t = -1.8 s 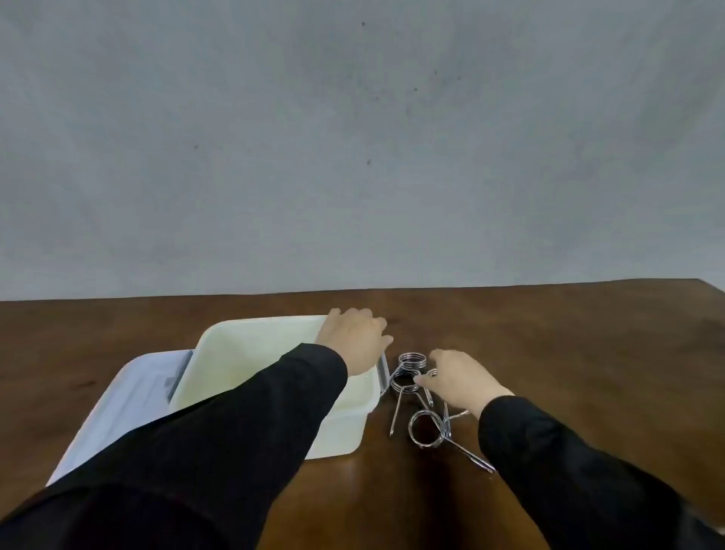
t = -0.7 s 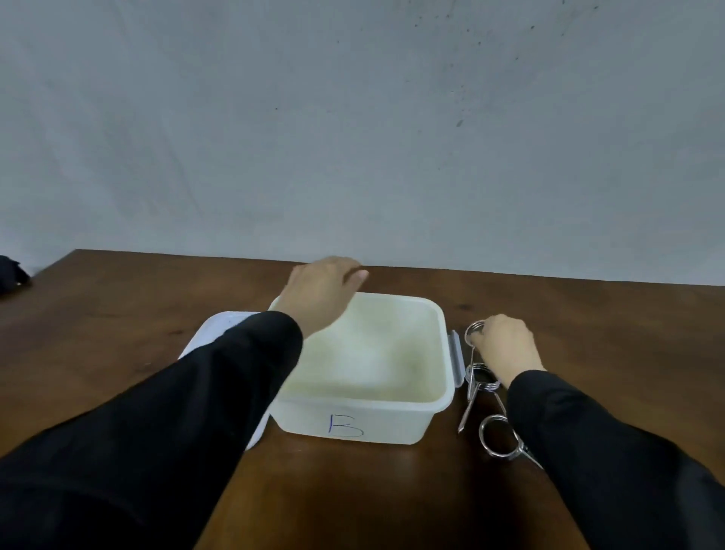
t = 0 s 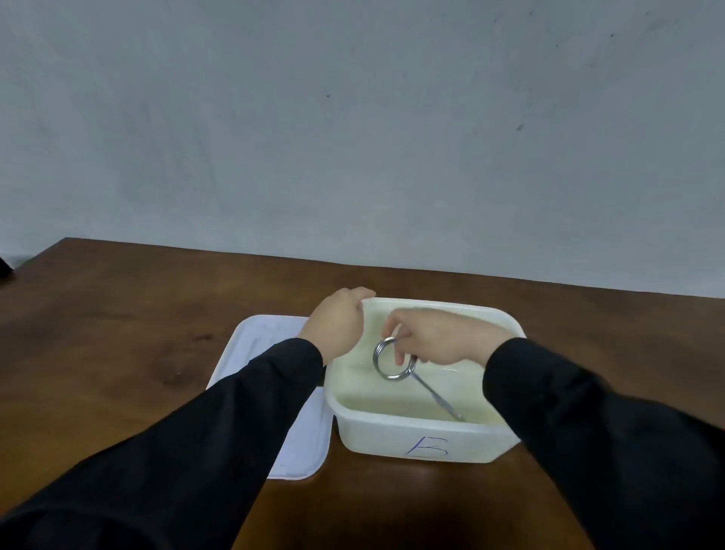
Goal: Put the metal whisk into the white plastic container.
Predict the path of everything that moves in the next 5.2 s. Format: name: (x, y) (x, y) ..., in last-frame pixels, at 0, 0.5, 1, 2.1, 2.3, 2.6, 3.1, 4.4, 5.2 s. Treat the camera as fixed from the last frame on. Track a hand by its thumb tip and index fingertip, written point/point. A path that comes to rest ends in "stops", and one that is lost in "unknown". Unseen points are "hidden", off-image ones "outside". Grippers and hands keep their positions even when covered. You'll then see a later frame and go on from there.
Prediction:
metal spring whisk: (408, 370) (370, 379) (370, 387) stops
metal spring whisk: hidden hidden hidden (586, 401) (588, 386) (590, 329) (408, 344) (365, 384) (369, 379)
left hand: (355, 305)/(371, 294) (346, 309)/(371, 291) (362, 301)/(373, 289) (563, 366)/(547, 358) (565, 365)/(549, 356) (470, 290)/(470, 285) (352, 302)/(366, 300) (350, 306)/(362, 296) (536, 341)/(536, 332)
right hand: (403, 342)/(391, 342) (381, 361)/(380, 359) (383, 355)/(383, 359) (575, 399)/(587, 402) (578, 382)/(588, 393) (579, 326)/(583, 328) (398, 341)/(409, 347) (354, 367)/(364, 363) (565, 348)/(570, 363)

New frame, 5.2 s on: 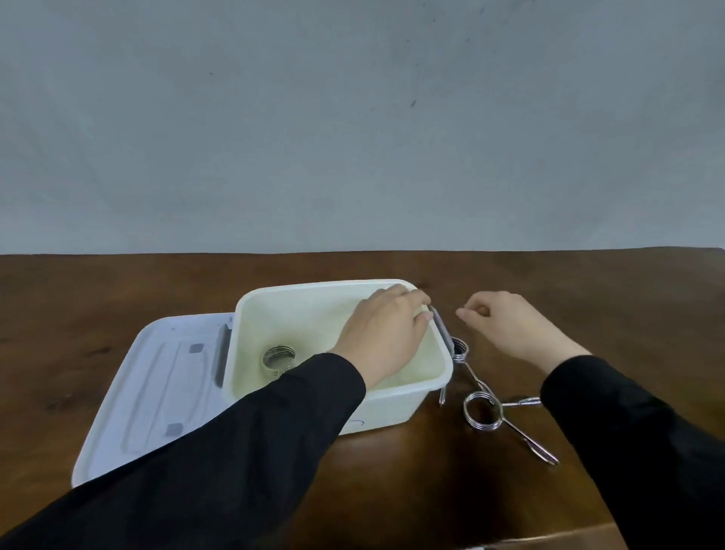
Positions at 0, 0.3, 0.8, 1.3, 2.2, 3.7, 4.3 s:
metal spring whisk: (498, 416) (497, 416) (495, 412) (502, 385) (362, 354) (368, 366) (368, 366)
metal spring whisk: (460, 361) (460, 361) (460, 361) (460, 361) hidden (459, 291) (361, 337)
left hand: (425, 306)/(428, 297) (479, 336)/(474, 334) (482, 337)/(473, 329) (363, 267)/(358, 262) (282, 284)/(281, 303) (266, 286)/(274, 292) (263, 286)/(271, 294)
right hand: (458, 309)/(465, 321) (489, 422)/(474, 386) (488, 428)/(479, 390) (490, 403)/(487, 374) (355, 362)/(374, 352) (446, 289)/(468, 279) (351, 341)/(373, 331)

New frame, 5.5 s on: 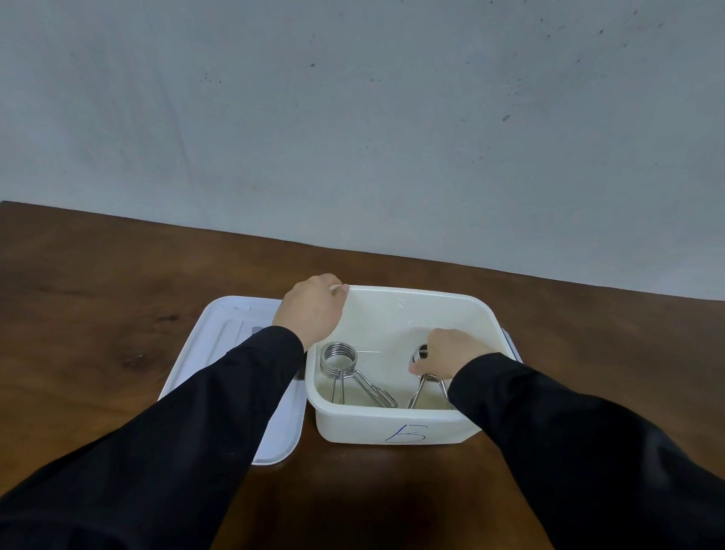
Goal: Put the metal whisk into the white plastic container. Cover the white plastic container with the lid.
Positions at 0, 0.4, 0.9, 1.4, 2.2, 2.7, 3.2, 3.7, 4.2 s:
metal spring whisk: (425, 369) (430, 372) (437, 384) (437, 384) (437, 384) hidden hidden hidden hidden
pale plastic lid with gray handle: (234, 363) (234, 363) (234, 363) (234, 363) (386, 236) (411, 336) (390, 350) (401, 333) (403, 331)
left hand: (341, 282)/(340, 289) (343, 282)/(339, 285) (276, 312)/(277, 310) (282, 463)/(273, 468) (215, 168)/(249, 193) (356, 307)/(358, 312) (334, 321)/(337, 341) (355, 308)/(352, 309) (351, 307)/(324, 274)
right hand: (411, 364)/(430, 360) (418, 355)/(437, 355) (386, 333)/(401, 343) (335, 378)/(346, 397) (483, 263)/(515, 222) (525, 332)/(514, 324) (501, 335)/(495, 335) (509, 316)/(507, 352) (504, 330)/(505, 304)

